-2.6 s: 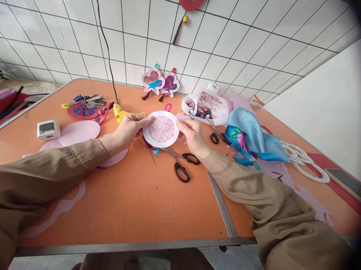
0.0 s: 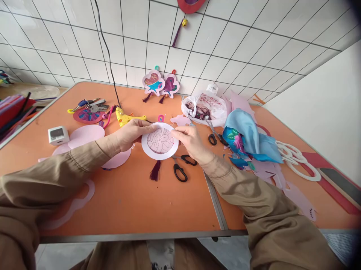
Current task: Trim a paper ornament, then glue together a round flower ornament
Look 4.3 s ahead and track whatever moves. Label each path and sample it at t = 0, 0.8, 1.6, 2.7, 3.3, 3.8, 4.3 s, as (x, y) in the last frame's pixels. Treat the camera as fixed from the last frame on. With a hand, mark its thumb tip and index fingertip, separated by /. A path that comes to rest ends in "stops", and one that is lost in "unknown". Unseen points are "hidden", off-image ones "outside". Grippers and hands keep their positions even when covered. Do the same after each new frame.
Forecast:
round pink flower ornament with bell and tassel: (160, 141) (159, 129) (156, 122) (157, 128) (160, 127) (159, 132) (150, 154)
white paper ring: (160, 141) (159, 132) (156, 128) (155, 132) (158, 132) (157, 136) (149, 162)
left hand: (163, 126)/(157, 135) (156, 117)/(153, 126) (152, 116)/(148, 128) (146, 129)/(155, 130) (155, 120)/(153, 127) (156, 125)/(155, 131) (156, 143)/(154, 149)
right hand: (170, 130)/(182, 141) (173, 132)/(157, 131) (167, 139)/(158, 151) (164, 143)/(163, 148) (158, 155)/(157, 157) (168, 134)/(168, 142) (165, 151)/(163, 154)

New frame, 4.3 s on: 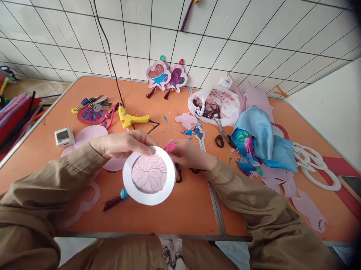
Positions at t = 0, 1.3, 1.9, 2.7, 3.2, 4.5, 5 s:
round pink flower ornament with bell and tassel: (149, 175) (165, 159) (162, 158) (170, 171) stops
white paper ring: (149, 175) (165, 159) (162, 158) (165, 160) (161, 159) (183, 165) (187, 169)
pink wavy paper outline frame: (80, 204) (80, 204) (80, 204) (80, 204) (80, 204) (80, 204) (69, 215)
black-handled scissors: (182, 168) (192, 139) stops
left hand: (157, 155)/(154, 160) (158, 168)/(157, 176) (160, 175)/(163, 174) (162, 158)/(159, 160) (117, 130)/(114, 136) (57, 186)/(56, 174) (59, 193)/(59, 183)
right hand: (168, 155)/(165, 158) (173, 147)/(174, 153) (172, 147)/(172, 150) (169, 146)/(174, 151) (168, 149)/(172, 151) (191, 156)/(197, 153) (191, 160)/(196, 157)

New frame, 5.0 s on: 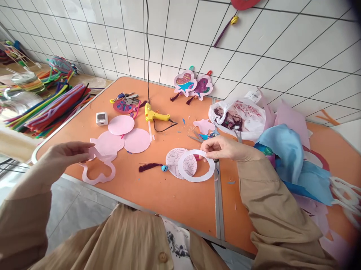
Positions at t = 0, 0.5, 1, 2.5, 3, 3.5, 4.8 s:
pink wavy paper outline frame: (98, 170) (77, 172) (46, 190) (189, 138) (215, 112) (214, 117) (195, 111)
pink paper circle: (121, 124) (121, 124) (121, 124) (121, 126) (126, 121) (123, 105) (187, 115)
left hand: (94, 153)/(93, 148) (77, 153)/(76, 148) (63, 162)/(65, 157) (125, 126)/(128, 121) (127, 129)/(129, 110) (125, 107)/(126, 106) (190, 107)/(197, 104)
right hand: (202, 158)/(208, 158) (197, 156)/(204, 156) (139, 185)/(137, 172) (181, 139)/(191, 145) (204, 117)/(209, 126) (201, 126)/(209, 128) (196, 131)/(204, 135)

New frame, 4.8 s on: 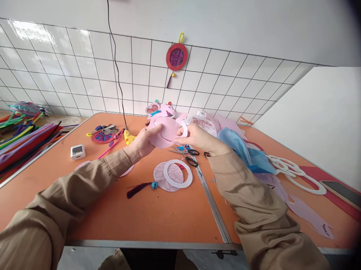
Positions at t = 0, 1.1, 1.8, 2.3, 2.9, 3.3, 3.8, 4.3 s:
pink wavy paper outline frame: (168, 125) (197, 112) (194, 115) (198, 112) (185, 125) (164, 131) (165, 128) (186, 121)
pink paper circle: (164, 132) (123, 159) (119, 162) (127, 145) (157, 146) (160, 141) (156, 140) (128, 122)
pink paper circle: (126, 169) (126, 169) (116, 169) (128, 147) (159, 148) (159, 145) (155, 144) (128, 124)
left hand: (163, 124)/(168, 122) (124, 155)/(122, 149) (121, 163)/(124, 154) (123, 138)/(118, 138) (155, 141)/(152, 141) (157, 138)/(155, 135) (153, 135)/(152, 135) (124, 121)/(121, 121)
right hand: (173, 141)/(180, 142) (190, 118)/(188, 118) (186, 121)/(184, 122) (190, 119)/(190, 122) (179, 131)/(181, 135) (168, 140)/(175, 141) (169, 139)/(173, 139) (180, 126)/(180, 128)

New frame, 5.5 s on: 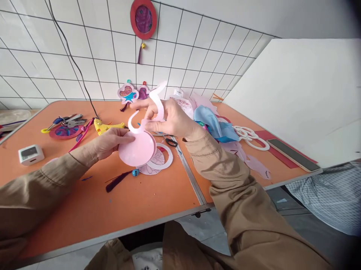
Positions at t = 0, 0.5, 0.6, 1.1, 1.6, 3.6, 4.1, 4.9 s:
pink wavy paper outline frame: (148, 113) (137, 149) (135, 146) (139, 140) (180, 145) (179, 152) stops
pink paper circle: (136, 148) (145, 143) (145, 141) (146, 139) (184, 145) (184, 153) stops
pink paper circle: (139, 149) (146, 144) (146, 143) (147, 142) (185, 147) (184, 154) stops
solid pink wavy paper cutout: (54, 165) (54, 165) (54, 165) (54, 165) (54, 165) (54, 165) (51, 185) (24, 185)
right hand: (141, 130)/(148, 130) (152, 151)/(157, 148) (152, 148)/(158, 144) (148, 133)/(158, 131) (188, 139)/(196, 136) (162, 136)/(161, 139) (156, 145)/(156, 145) (158, 144)/(158, 147)

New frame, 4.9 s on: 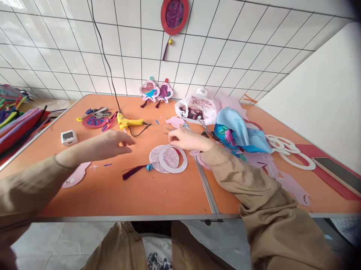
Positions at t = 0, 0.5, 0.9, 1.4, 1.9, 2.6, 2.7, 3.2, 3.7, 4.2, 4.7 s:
round pink flower ornament with bell and tassel: (164, 158) (164, 158) (164, 163) (157, 158) (156, 141) (158, 149) (157, 147) (154, 142) stops
white paper ring: (173, 158) (168, 162) (169, 165) (159, 161) (158, 149) (157, 149) (156, 146) (153, 141) stops
left hand: (132, 150)/(134, 147) (159, 150)/(160, 149) (160, 150)/(157, 150) (155, 145)/(148, 150) (151, 133)/(144, 137) (159, 142)/(158, 142) (159, 140)/(157, 140) (151, 131)/(152, 134) (147, 129)/(149, 135) (148, 130)/(147, 138) (149, 132)/(148, 139)
right hand: (174, 142)/(173, 145) (171, 146)/(171, 148) (170, 149)/(170, 151) (162, 145)/(164, 147) (164, 135)/(167, 137) (162, 135)/(165, 136) (162, 133)/(163, 132) (163, 134)/(168, 140) (162, 136)/(166, 141) (161, 136)/(167, 141) (163, 136)/(168, 144)

